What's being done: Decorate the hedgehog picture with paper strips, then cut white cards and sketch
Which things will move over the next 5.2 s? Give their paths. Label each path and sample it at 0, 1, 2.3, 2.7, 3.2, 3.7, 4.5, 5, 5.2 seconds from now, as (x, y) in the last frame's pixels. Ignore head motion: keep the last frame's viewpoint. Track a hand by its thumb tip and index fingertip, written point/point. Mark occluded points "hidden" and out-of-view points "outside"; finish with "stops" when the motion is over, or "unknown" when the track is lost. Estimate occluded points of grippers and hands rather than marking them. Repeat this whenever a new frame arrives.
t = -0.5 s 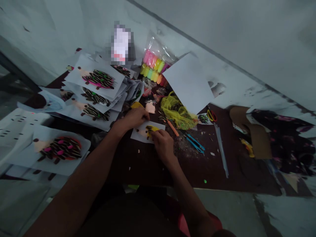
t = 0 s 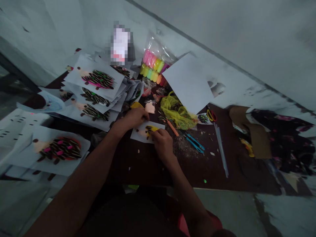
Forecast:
right hand: (153, 134)/(148, 134) (160, 119)/(158, 120) (152, 135)/(148, 136) (152, 135)/(148, 136) (152, 135)/(150, 136) (151, 133)/(149, 134) (151, 133)/(149, 135) (162, 125)/(159, 125) (162, 118)/(158, 118)

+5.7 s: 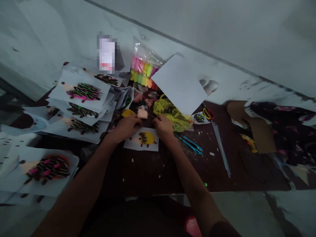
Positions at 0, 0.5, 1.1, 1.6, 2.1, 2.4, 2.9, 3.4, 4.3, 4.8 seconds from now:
left hand: (138, 125)/(142, 127) (139, 125)/(142, 127) (142, 127)/(146, 129) (143, 129)/(146, 131) (144, 128)/(145, 131) (144, 128)/(145, 131) (144, 128)/(145, 130) (139, 126)/(145, 127) (149, 124)/(146, 120) (149, 124)/(147, 119)
right hand: (154, 122)/(152, 123) (153, 129)/(148, 128) (149, 130)/(146, 131) (148, 131)/(144, 131) (148, 130)/(144, 131) (148, 130)/(144, 132) (156, 125)/(153, 125) (155, 120)/(153, 122) (148, 120)/(145, 121) (147, 122)/(144, 120)

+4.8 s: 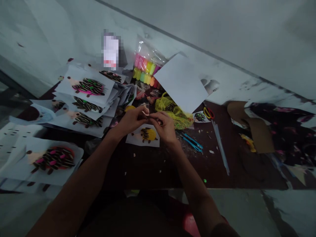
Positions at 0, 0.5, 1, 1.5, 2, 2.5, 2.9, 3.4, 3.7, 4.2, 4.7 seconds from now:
left hand: (151, 120)/(149, 116) (147, 124)/(152, 114) (148, 124)/(152, 116) (141, 123)/(146, 123) stops
right hand: (150, 118)/(146, 116) (149, 123)/(147, 125) (152, 124)/(149, 126) (152, 129)/(149, 131) (151, 130)/(148, 131) (152, 129)/(148, 131) (152, 127)/(150, 128) (154, 113)/(153, 114) (155, 115)/(153, 115) (153, 128)/(150, 130) (151, 131)/(148, 132)

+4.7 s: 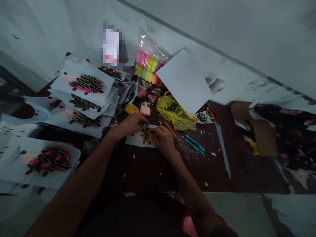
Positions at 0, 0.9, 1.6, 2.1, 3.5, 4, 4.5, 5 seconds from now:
right hand: (152, 131)/(149, 132) (152, 132)/(148, 133) (162, 119)/(160, 121) (162, 120)/(160, 121) (154, 133)/(151, 134) (152, 133)/(149, 133) stops

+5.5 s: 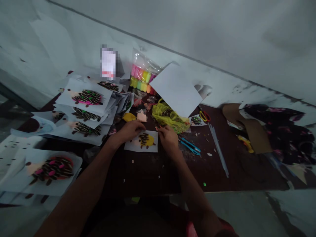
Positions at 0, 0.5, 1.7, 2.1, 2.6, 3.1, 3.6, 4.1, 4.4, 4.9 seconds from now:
right hand: (158, 131)/(156, 132) (158, 126)/(156, 127) (158, 129)/(155, 129) (154, 134)/(151, 133) (153, 135)/(150, 135) (153, 135)/(149, 135) (152, 135)/(148, 136) (152, 135)/(147, 136) (162, 129)/(159, 129) (160, 131)/(157, 131)

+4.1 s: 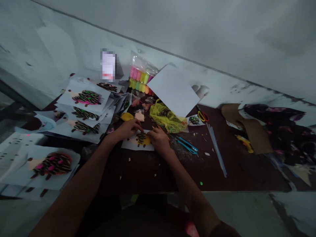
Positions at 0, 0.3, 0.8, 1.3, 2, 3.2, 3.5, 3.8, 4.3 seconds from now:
right hand: (149, 135)/(145, 135) (159, 128)/(156, 129) (157, 130)/(155, 130) (156, 131)/(153, 128) (152, 135)/(148, 132) (149, 135)/(146, 136) (149, 136)/(147, 137) (149, 136)/(146, 138) (154, 126)/(153, 127)

